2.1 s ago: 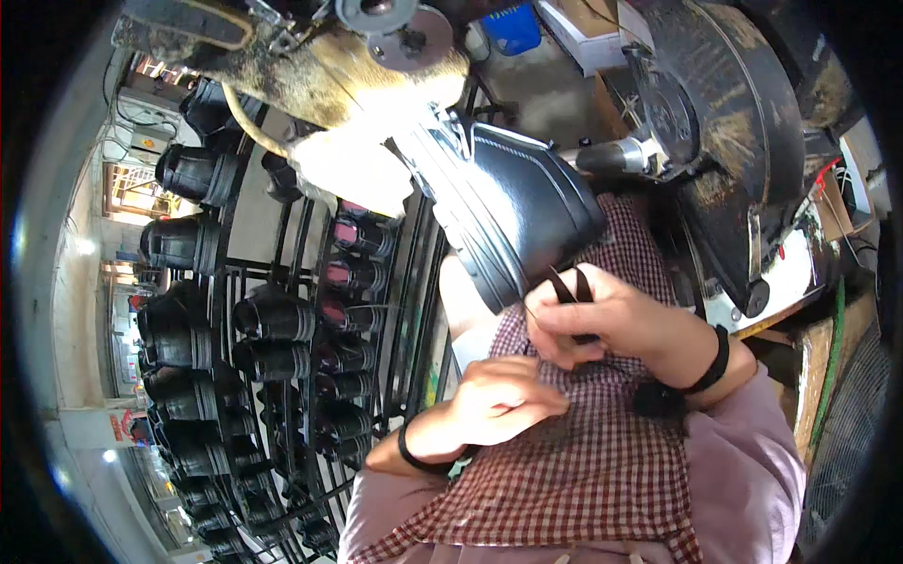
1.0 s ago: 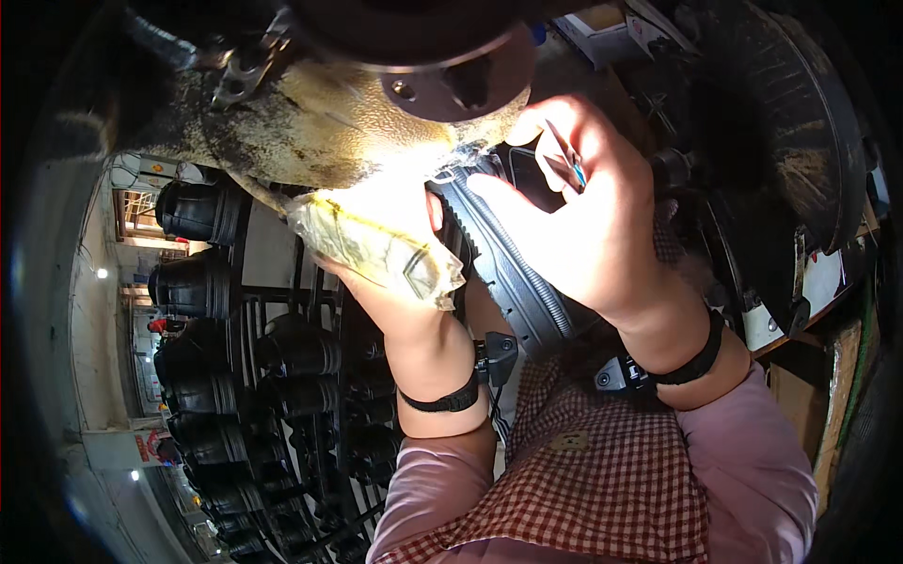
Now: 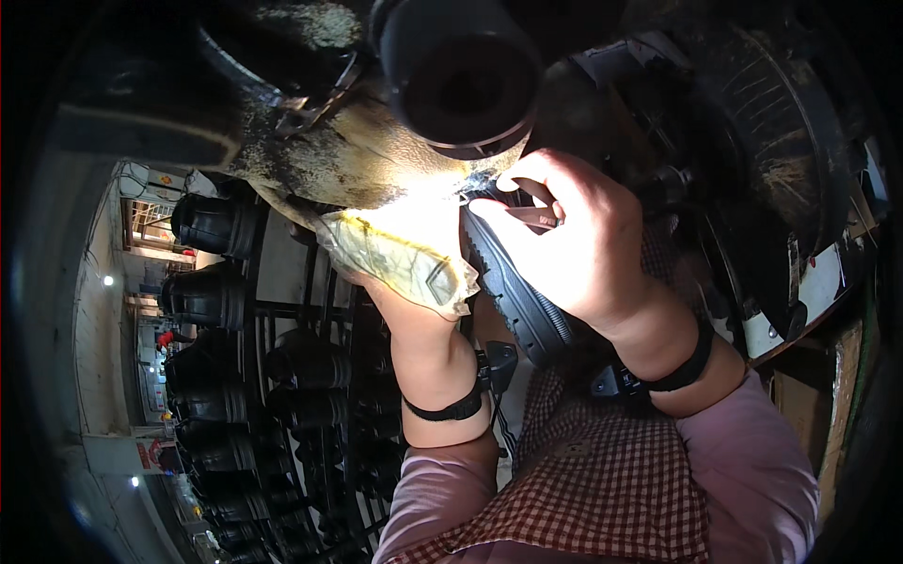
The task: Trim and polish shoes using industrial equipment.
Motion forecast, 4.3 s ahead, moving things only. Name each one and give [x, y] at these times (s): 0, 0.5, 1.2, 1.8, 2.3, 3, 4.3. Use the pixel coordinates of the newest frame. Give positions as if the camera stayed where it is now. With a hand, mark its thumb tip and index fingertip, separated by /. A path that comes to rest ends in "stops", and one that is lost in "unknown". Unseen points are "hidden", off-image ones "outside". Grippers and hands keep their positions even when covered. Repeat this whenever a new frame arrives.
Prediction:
thread snips with blue handle: [538, 207] [549, 233] [701, 386] [582, 203] [569, 201] [567, 202] [695, 239]
black leather shoe: [525, 282] [528, 284] [563, 250] [547, 274] [543, 276] [547, 282] [551, 271]
left hand: [455, 214]/[366, 184] [440, 225]/[418, 204] [575, 377]/[591, 330] [481, 218]/[473, 211] [475, 211]/[468, 198] [472, 212]/[467, 202] [420, 222]/[353, 202]
right hand: [498, 202]/[518, 185] [509, 219]/[517, 202] [647, 427]/[638, 418] [551, 207]/[556, 199] [547, 201]/[550, 191] [546, 202]/[549, 192] [706, 172]/[688, 177]

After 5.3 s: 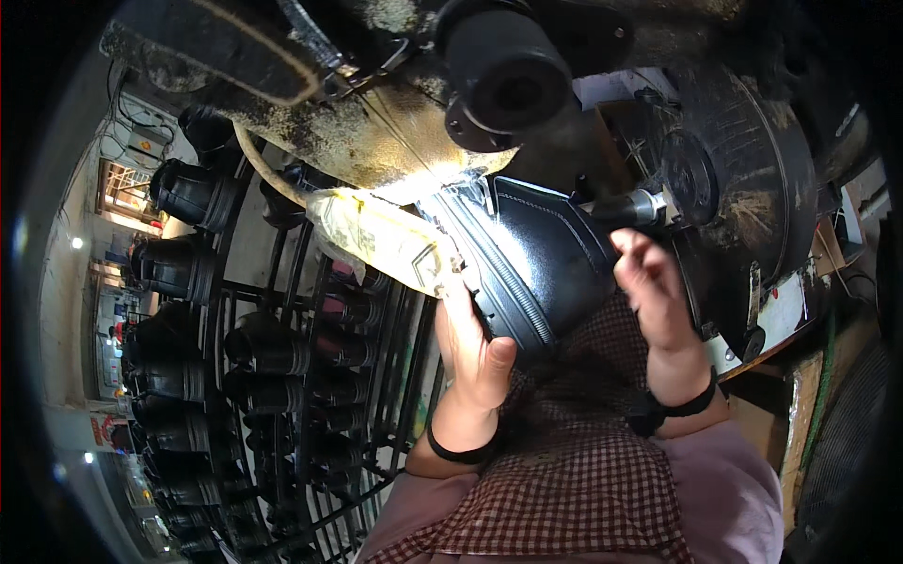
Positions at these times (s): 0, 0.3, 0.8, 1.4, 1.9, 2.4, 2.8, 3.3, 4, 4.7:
thread snips with blue handle: [630, 255] [622, 256] [615, 274] [623, 245] [632, 251] hidden hidden hidden hidden [644, 261]
black leather shoe: [529, 257] [526, 247] [522, 244] [526, 232] [533, 282] [528, 274] [513, 256] [512, 242] [551, 294] [552, 298]
left hand: [501, 343]/[456, 246] [461, 257]/[446, 211] [456, 270]/[468, 231] [465, 299]/[457, 255] [518, 338]/[462, 267] [504, 324]/[470, 253] [522, 320]/[462, 215] [469, 247]/[456, 193] [409, 179]/[444, 165] [512, 331]/[477, 267]
right hand: [611, 267]/[607, 247] [561, 269]/[559, 245] [555, 282]/[559, 257] [568, 248]/[577, 231] [578, 252]/[612, 264] [605, 205]/[593, 184] [583, 191]/[559, 156] [565, 171]/[549, 153] [601, 283]/[587, 237] [623, 247]/[585, 238]

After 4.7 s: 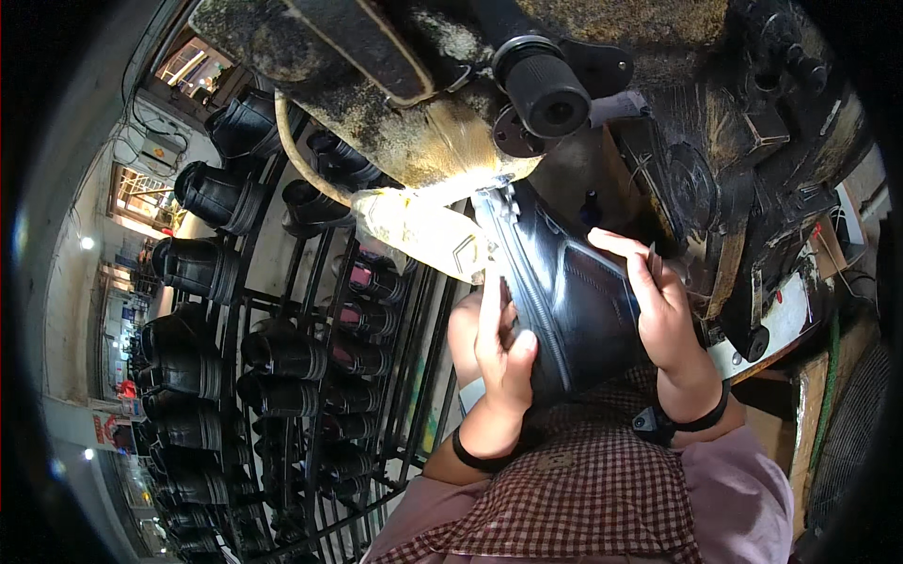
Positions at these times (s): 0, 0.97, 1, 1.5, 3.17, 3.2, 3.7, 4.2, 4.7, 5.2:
thread snips with blue handle: [652, 265] [659, 271] [654, 273] [581, 295] [582, 349] [586, 347] [582, 295] [620, 210] [614, 289] [622, 256]
black leather shoe: [567, 299] [545, 248] [544, 248] [432, 294] [293, 306] stops
black leather shoe: [315, 209] [315, 209] [315, 209] [315, 209] [301, 231] [304, 232] [497, 341] [513, 276] [538, 248] [539, 231]
left hand: [529, 335]/[494, 274] [478, 222]/[479, 203] [477, 221]/[481, 202] [420, 328]/[373, 299] [349, 203]/[336, 210] [353, 206]/[347, 218] [472, 392]/[436, 324] [432, 278]/[429, 246] [492, 261]/[480, 223] [466, 262]/[473, 221]
right hand: [632, 253]/[597, 245] [668, 238]/[644, 238] [669, 239]/[651, 247] [566, 304]/[576, 296] [563, 387]/[567, 371] [565, 386]/[575, 373] [547, 327]/[573, 319] [599, 183]/[588, 209] [562, 306]/[566, 279] [574, 258]/[584, 242]

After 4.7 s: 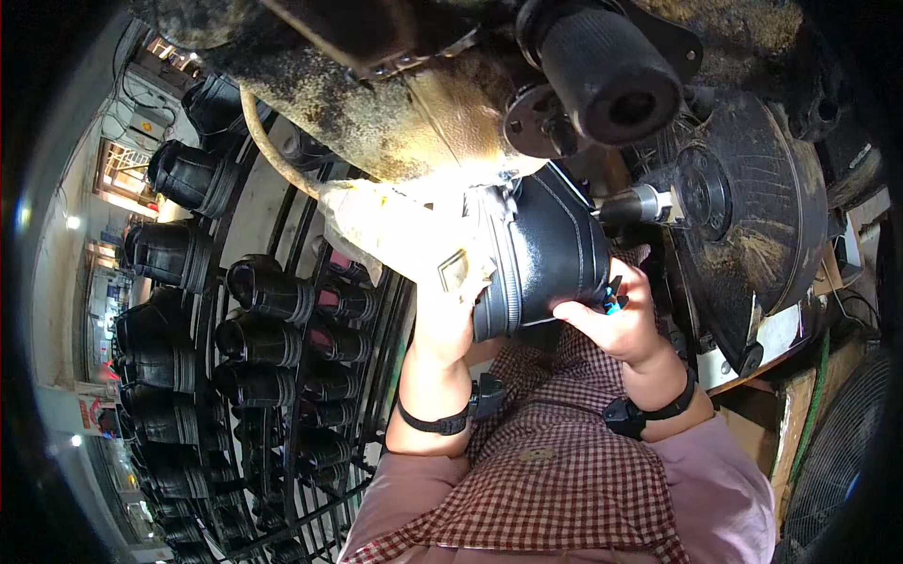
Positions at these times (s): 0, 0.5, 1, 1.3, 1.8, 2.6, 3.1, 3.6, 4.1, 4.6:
thread snips with blue handle: [612, 296] [624, 260] [637, 272] [637, 258] [613, 246] hidden hidden hidden hidden hidden
black leather shoe: [539, 254] [540, 234] [542, 283] [538, 296] [537, 284] [534, 246] [556, 276] [566, 311] [570, 303] [535, 258]
left hand: [482, 257]/[471, 214] [453, 256]/[462, 210] [508, 297]/[494, 261] [542, 406]/[484, 296] [506, 311]/[474, 236] [481, 270]/[471, 198] [501, 244]/[478, 193] [510, 275]/[481, 216] [507, 335]/[493, 255] [464, 252]/[444, 196]
right hand: [555, 309]/[561, 281] [571, 258]/[584, 242] [593, 263]/[609, 257] [597, 249]/[606, 248] [613, 205]/[596, 174] [591, 196]/[577, 165] [597, 254]/[592, 235] [607, 277]/[589, 236] [642, 260]/[600, 239] [608, 266]/[587, 226]

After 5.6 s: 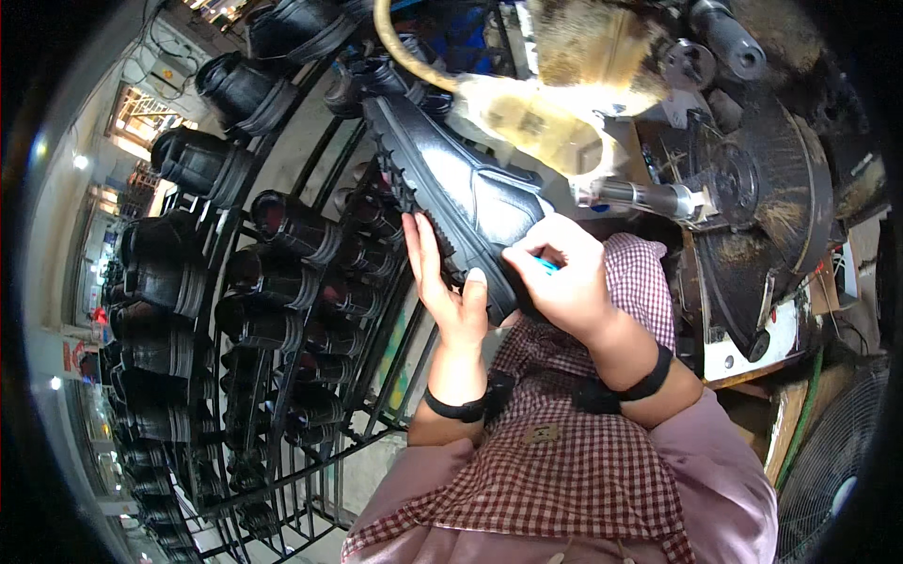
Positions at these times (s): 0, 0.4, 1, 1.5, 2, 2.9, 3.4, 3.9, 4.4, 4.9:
thread snips with blue handle: [545, 262] [578, 269] [616, 277] [581, 272] [596, 268] [651, 252] [661, 221] [670, 236] hidden hidden
black leather shoe: [459, 197] [487, 226] [316, 175] stops
black leather shoe: [364, 90] [364, 90] [364, 90] [374, 89] [536, 270] [610, 189] [611, 177] [604, 222] [614, 220] [607, 208]
left hand: [477, 271]/[417, 217] [425, 269]/[441, 208] [375, 185]/[389, 171] [425, 103]/[408, 116] [504, 316]/[488, 264] [506, 173]/[536, 153] [515, 196]/[524, 165] [508, 211]/[522, 189] [584, 290]/[538, 205] [583, 252]/[538, 171]
right hand: [515, 253]/[532, 245] [531, 274]/[530, 265] [588, 276]/[590, 251] [567, 275]/[562, 263] [566, 290]/[565, 275] [601, 262]/[606, 227] [620, 218]/[629, 208] [633, 223]/[660, 239] [663, 198]/[644, 186] [634, 184]/[624, 144]

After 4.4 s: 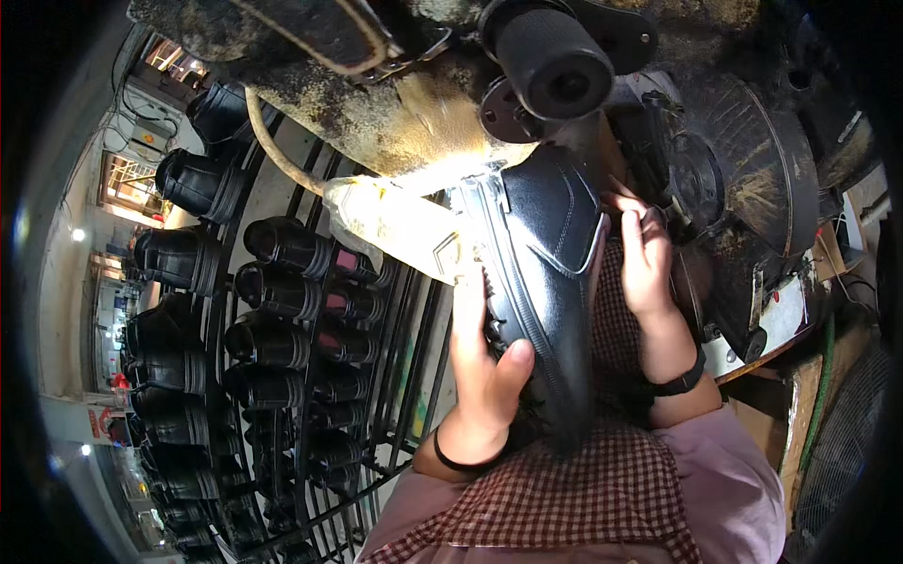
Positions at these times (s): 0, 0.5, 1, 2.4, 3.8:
black leather shoe: [542, 271] [529, 265] [526, 239] [559, 291] [533, 242]
left hand: [526, 342]/[478, 256] [527, 299]/[474, 219] [503, 240]/[484, 182] [530, 338]/[505, 253] [444, 222]/[437, 183]
right hand: [622, 210]/[601, 200] [584, 205]/[565, 164] [582, 181]/[561, 149] [636, 243]/[595, 234] [624, 268]/[612, 247]

